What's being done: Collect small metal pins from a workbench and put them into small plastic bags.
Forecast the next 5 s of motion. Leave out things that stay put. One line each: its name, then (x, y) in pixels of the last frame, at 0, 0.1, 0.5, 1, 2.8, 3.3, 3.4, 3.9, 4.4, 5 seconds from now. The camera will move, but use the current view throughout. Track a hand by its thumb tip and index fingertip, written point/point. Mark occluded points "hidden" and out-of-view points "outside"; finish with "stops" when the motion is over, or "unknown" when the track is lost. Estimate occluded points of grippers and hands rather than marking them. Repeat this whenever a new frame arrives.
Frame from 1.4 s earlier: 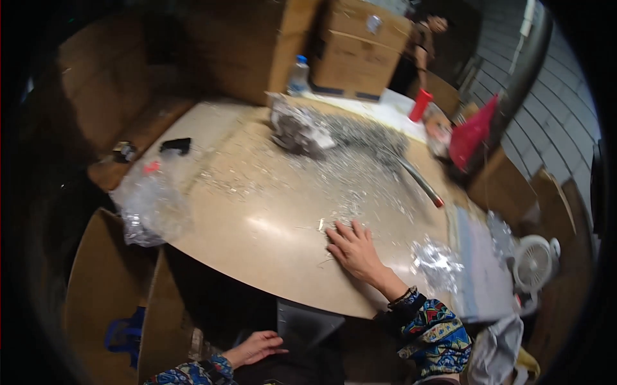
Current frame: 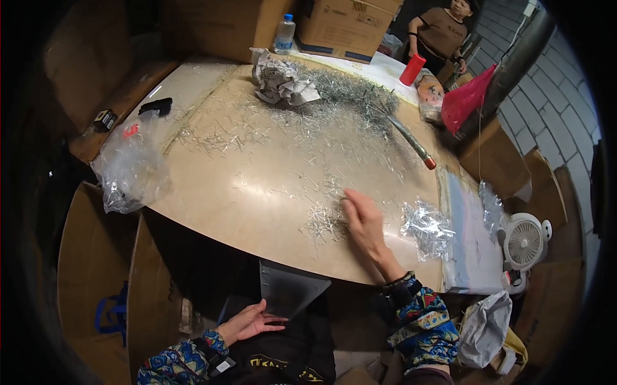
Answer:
small heap of metal pins: (325, 220) (313, 224) (305, 236) (279, 296) hidden hidden hidden hidden hidden hidden
left hand: (262, 299)/(280, 302) (262, 299)/(282, 302) (262, 300)/(284, 306) (272, 320)/(278, 319) (291, 299)/(302, 284) (196, 192)/(194, 189) (159, 181)/(159, 181) (157, 171)/(151, 160) (157, 179)/(154, 177) (245, 264)/(250, 257)
right hand: (346, 204)/(347, 192) (312, 224)/(314, 201) (332, 206)/(332, 193) (286, 283)/(286, 265) (392, 246)/(393, 249) (402, 244)/(406, 230) (387, 241)/(389, 228) (336, 256)/(334, 242) (322, 267)/(319, 258) (268, 273)/(267, 257)

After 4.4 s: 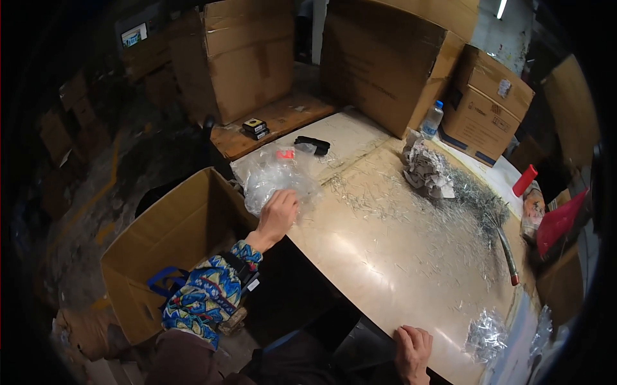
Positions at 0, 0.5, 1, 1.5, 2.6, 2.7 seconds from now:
small clear plastic bag: hidden (346, 326) (340, 378) hidden hidden hidden
left hand: (296, 206)/(294, 203) (348, 311)/(353, 308) (338, 361)/(346, 358) (319, 356)/(320, 351) (324, 342)/(326, 342) (324, 342)/(326, 342)
right hand: (399, 338)/(402, 330) (361, 326)/(365, 313) (353, 365)/(350, 358) (339, 377)/(341, 374) (430, 279)/(439, 267) (436, 274)/(446, 264)

